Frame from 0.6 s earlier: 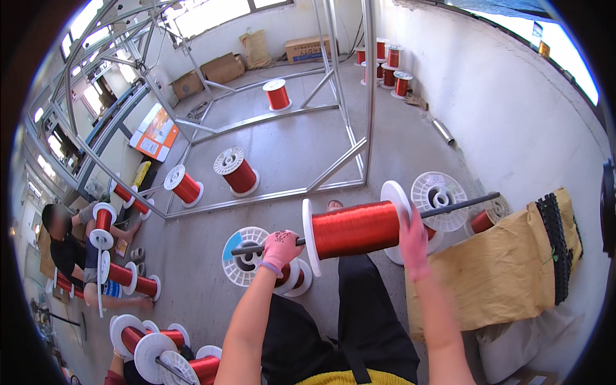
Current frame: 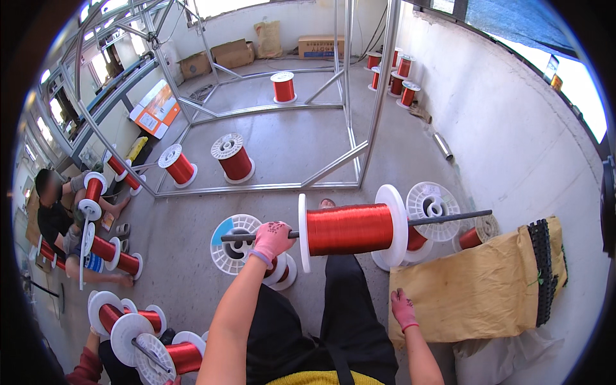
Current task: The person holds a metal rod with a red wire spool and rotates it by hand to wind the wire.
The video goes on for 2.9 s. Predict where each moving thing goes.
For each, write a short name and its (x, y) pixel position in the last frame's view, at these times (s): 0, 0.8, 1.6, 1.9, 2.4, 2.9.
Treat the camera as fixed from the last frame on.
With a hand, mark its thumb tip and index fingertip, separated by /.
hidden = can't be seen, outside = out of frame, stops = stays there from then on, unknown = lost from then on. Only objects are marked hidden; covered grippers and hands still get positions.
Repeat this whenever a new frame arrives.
right hand: (392, 296)/(396, 293) (393, 246)/(393, 239) (399, 280)/(401, 277) (409, 179)/(415, 173) (390, 313)/(390, 306) (396, 293)/(397, 290)

